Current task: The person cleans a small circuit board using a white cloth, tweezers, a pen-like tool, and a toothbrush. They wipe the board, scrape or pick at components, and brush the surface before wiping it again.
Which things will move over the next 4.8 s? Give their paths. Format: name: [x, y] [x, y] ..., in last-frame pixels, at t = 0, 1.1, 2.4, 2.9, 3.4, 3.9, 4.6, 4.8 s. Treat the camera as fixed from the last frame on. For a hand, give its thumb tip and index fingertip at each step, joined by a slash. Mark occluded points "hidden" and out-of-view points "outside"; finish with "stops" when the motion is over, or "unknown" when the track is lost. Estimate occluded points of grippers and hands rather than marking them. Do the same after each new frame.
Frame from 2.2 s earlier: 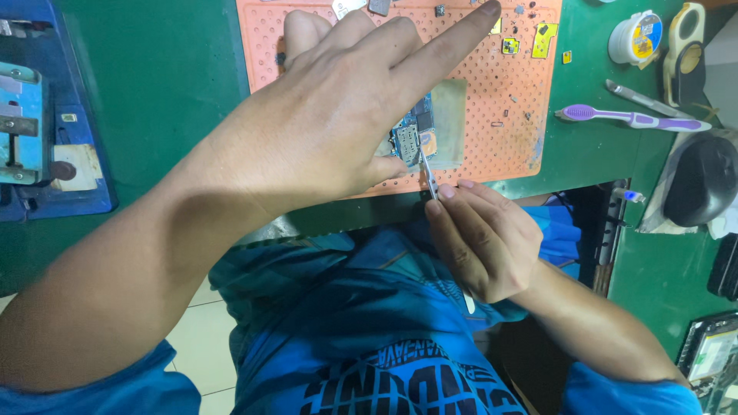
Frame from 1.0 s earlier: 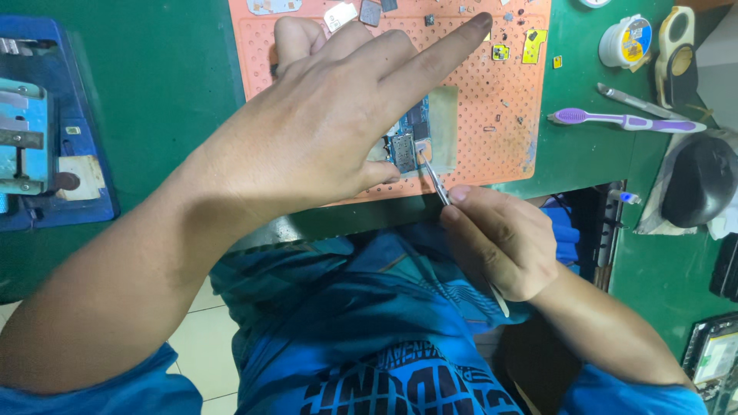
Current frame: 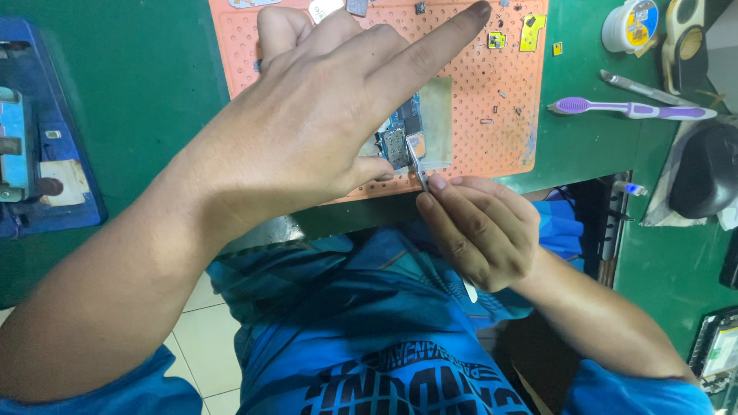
small blue circuit board: [397, 124] [413, 116] [392, 126] [393, 126] [404, 125] [394, 112] [395, 115] [398, 122]
metal tweezers: [437, 214] [523, 233] [436, 226] [446, 222] [537, 173] [490, 216] [466, 229] [467, 231]
left hand: [408, 171]/[472, 14] [432, 152]/[394, 177] [392, 173]/[390, 83] [388, 176]/[387, 89] [368, 145]/[435, 85] [372, 147]/[391, 68] [381, 137]/[407, 74] [381, 145]/[430, 86]
right hand: [430, 207]/[425, 201] [490, 224]/[485, 211] [427, 221]/[421, 206] [434, 203]/[431, 195] [510, 174]/[495, 160] [471, 220]/[469, 202] [444, 225]/[442, 204] [446, 225]/[442, 202]

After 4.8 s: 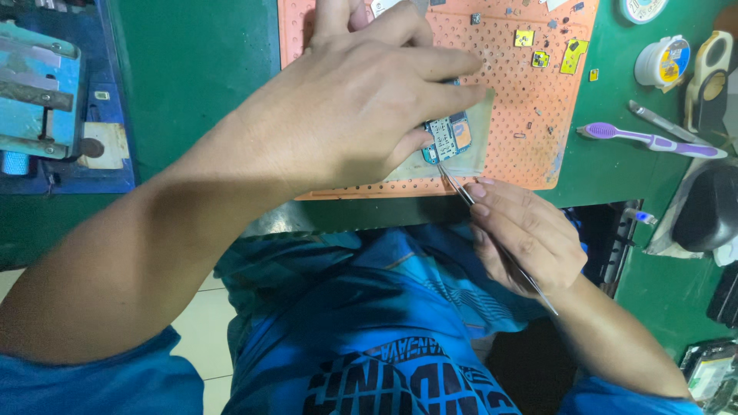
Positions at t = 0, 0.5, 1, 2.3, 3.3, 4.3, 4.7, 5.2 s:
small blue circuit board: [443, 127] [426, 129] [425, 129] [425, 128] [423, 127] [432, 145] [436, 134] [461, 137]
metal tweezers: [497, 240] [514, 222] [515, 224] [480, 224] [496, 233] [564, 231] [542, 242] [560, 238]
left hand: [421, 148]/[481, 97] [420, 144]/[418, 108] [419, 137]/[416, 110] [424, 145]/[417, 113] [436, 164]/[426, 104] [384, 125]/[507, 106] [438, 192]/[477, 67] [412, 149]/[535, 71]
right hand: [476, 232]/[475, 210] [498, 210]/[496, 194] [497, 214]/[494, 197] [467, 210]/[474, 202] [476, 213]/[481, 207] [517, 203]/[531, 189] [503, 221]/[507, 202] [525, 221]/[528, 200]

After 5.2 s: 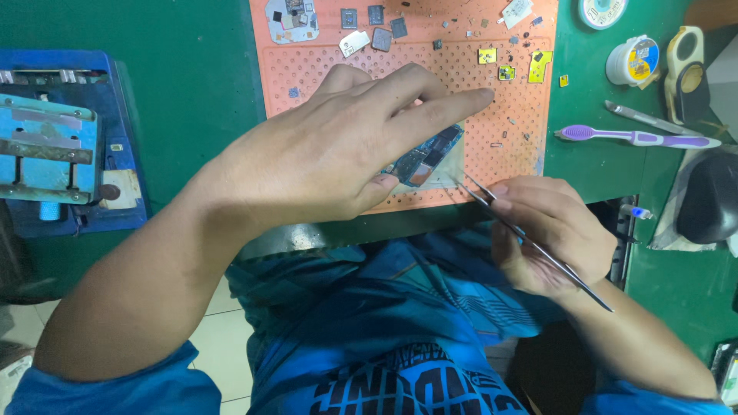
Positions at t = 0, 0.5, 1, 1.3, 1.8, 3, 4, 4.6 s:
metal tweezers: [533, 242] [516, 226] [508, 232] [501, 234] [493, 234] [503, 229] [493, 234] [495, 234]
left hand: [384, 170]/[481, 93] [393, 167]/[488, 94] [453, 203]/[477, 74] [406, 183]/[481, 89] [418, 184]/[469, 75] [437, 196]/[472, 59] [433, 199]/[472, 62] [420, 194]/[474, 61]
right hand: [499, 228]/[500, 208] [490, 216]/[486, 198] [483, 224]/[477, 201] [477, 222]/[473, 205] [474, 227]/[467, 206] [477, 214]/[467, 198] [468, 220]/[460, 198] [472, 226]/[462, 199]

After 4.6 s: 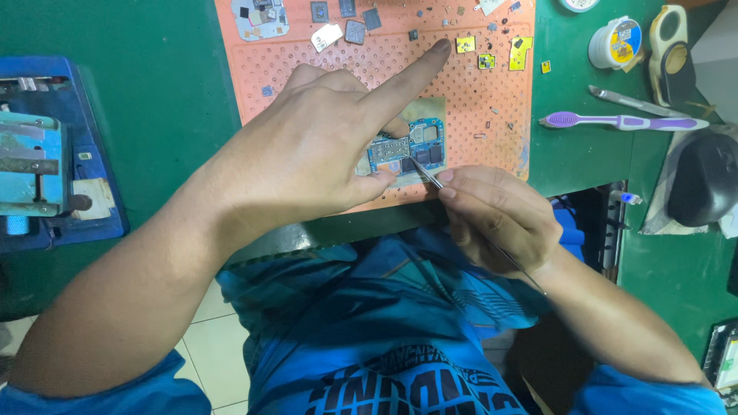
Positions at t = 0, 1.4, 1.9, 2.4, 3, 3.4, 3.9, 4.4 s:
small blue circuit board: [406, 148] [406, 145] [405, 145] [407, 147] [394, 136] [382, 143] [395, 127] [397, 135]
metal tweezers: [479, 227] [474, 227] [456, 223] [471, 218] [508, 257] [508, 255] [475, 227] [490, 209]
left hand: [402, 189]/[446, 49] [416, 188]/[446, 46] [413, 194]/[444, 44] [404, 182]/[448, 45] [404, 173]/[441, 38] [384, 190]/[436, 69] [407, 194]/[407, 84] [385, 153]/[383, 100]
right hand: [455, 220]/[444, 193] [448, 211]/[442, 189] [442, 208]/[432, 191] [455, 209]/[451, 188] [466, 237]/[465, 219] [466, 232]/[465, 216] [447, 210]/[448, 185] [463, 200]/[462, 185]

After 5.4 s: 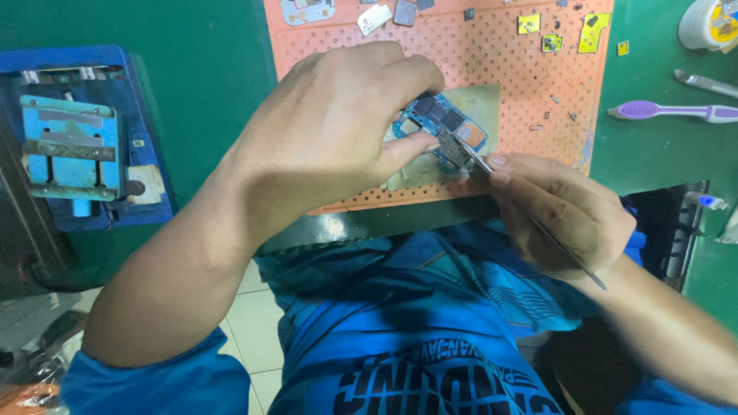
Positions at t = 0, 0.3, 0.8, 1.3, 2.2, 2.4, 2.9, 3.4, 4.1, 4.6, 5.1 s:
metal tweezers: [527, 211] [525, 211] [528, 209] [530, 206] [541, 202] [540, 201] [546, 202] stops
left hand: [427, 148]/[430, 92] [428, 146]/[428, 90] [428, 148]/[430, 92] [427, 149]/[425, 94] [430, 142]/[437, 90] [429, 144]/[436, 92] [430, 145]/[440, 93] [432, 145]/[445, 90] [433, 147]/[447, 92] [434, 146]/[451, 89] [437, 143]/[455, 92]
right hand: [498, 192]/[497, 181] [497, 189]/[497, 180] [500, 191]/[500, 180] [499, 191]/[499, 175] [514, 187]/[507, 173] [511, 186]/[506, 175] [517, 191]/[513, 175] [508, 188]/[507, 170] [511, 190]/[514, 172] [512, 190]/[516, 173] [512, 194]/[507, 180]

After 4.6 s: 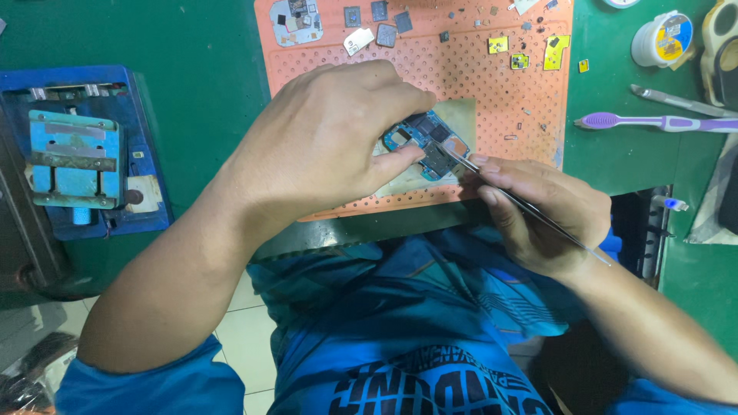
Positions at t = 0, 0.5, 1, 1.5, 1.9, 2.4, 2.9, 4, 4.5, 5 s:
small blue circuit board: [426, 142] [426, 142] [428, 141] [414, 134] [425, 124] [440, 134] [436, 122] [439, 135] [448, 118] [431, 126]
metal tweezers: [526, 205] [522, 207] [545, 200] [502, 234] [519, 270] [540, 217] [497, 252] [553, 260] [616, 268] [541, 228]
left hand: [416, 153]/[430, 102] [419, 150]/[433, 104] [416, 150]/[444, 96] [404, 114]/[444, 55] [422, 165]/[462, 38] [414, 157]/[475, 75] [414, 168]/[461, 119] [450, 217]/[461, 172] [441, 195]/[404, 186] [418, 152]/[427, 107]
right hand: [489, 193]/[492, 177] [489, 197]/[484, 184] [508, 190]/[510, 177] [473, 237]/[468, 210] [484, 272]/[469, 249] [511, 204]/[507, 191] [470, 256]/[464, 244] [547, 279]/[506, 232] [650, 298]/[563, 237] [509, 207]/[520, 194]

